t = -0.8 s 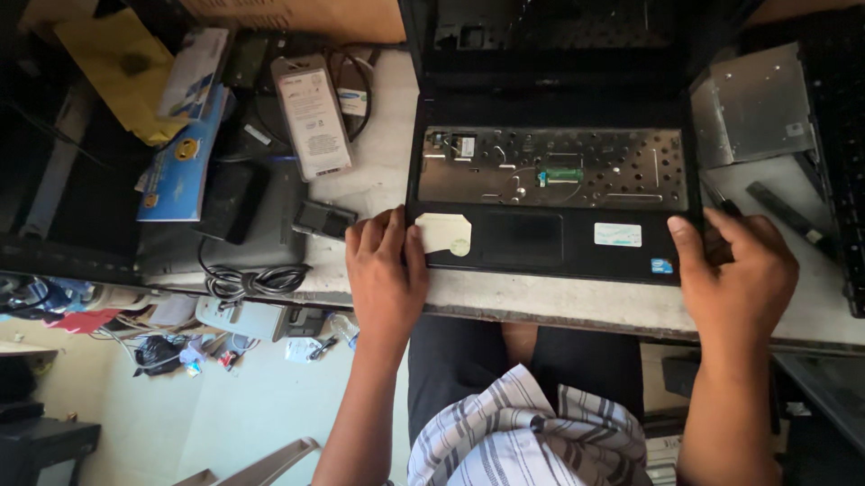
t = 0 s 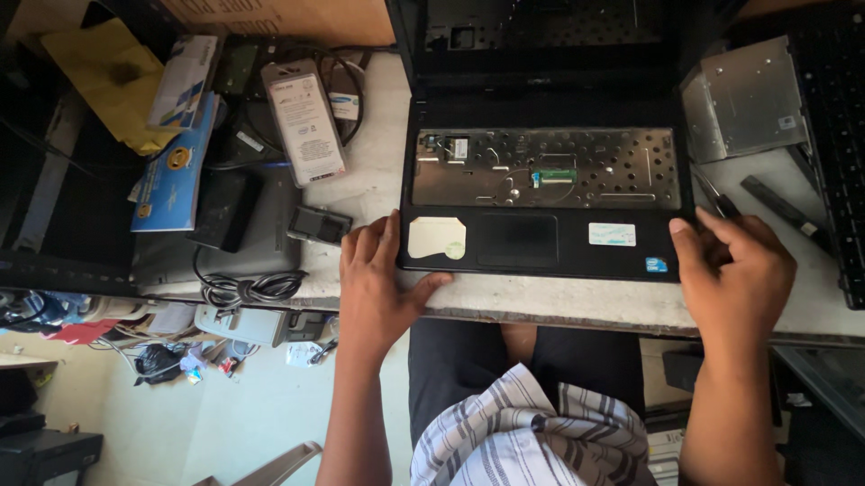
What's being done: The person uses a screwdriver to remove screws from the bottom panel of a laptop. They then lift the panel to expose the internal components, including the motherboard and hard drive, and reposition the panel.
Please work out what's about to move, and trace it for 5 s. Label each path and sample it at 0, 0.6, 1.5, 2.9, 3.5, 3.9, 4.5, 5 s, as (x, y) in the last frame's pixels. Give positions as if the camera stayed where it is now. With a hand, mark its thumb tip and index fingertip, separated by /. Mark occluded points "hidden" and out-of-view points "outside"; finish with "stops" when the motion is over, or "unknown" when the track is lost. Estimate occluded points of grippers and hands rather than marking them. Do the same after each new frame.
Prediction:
black laptop with keyboard removed: (545, 169) (544, 171) (537, 173) (542, 188) stops
left hand: (451, 277)/(390, 210) (457, 275)/(390, 210) (459, 272)/(386, 205) (456, 273)/(387, 207) (457, 273)/(385, 209) (457, 274)/(385, 210) (441, 229)/(416, 190) (526, 182)/(537, 160)
right hand: (679, 229)/(698, 221) (688, 222)/(695, 208) (658, 222)/(660, 207) (543, 194)/(538, 182) (537, 190)/(536, 174) (536, 192)/(535, 179) (538, 192)/(541, 178) (591, 176)/(590, 165)

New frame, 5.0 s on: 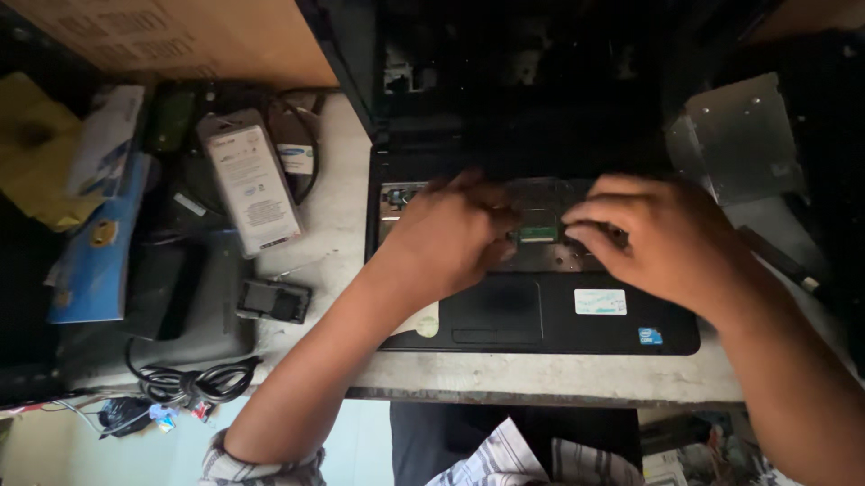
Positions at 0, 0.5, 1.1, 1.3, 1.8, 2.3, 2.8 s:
left hand: (506, 254)/(517, 227) (499, 254)/(506, 242) (491, 251)/(504, 239) (487, 258)/(503, 241) (367, 185)/(353, 196) (375, 190)/(357, 199) (375, 192)/(360, 193)
right hand: (579, 239)/(576, 226) (565, 246)/(572, 234) (565, 250)/(569, 238) (566, 250)/(568, 234) (668, 176)/(690, 159) (660, 187)/(676, 171) (630, 196)/(644, 183)

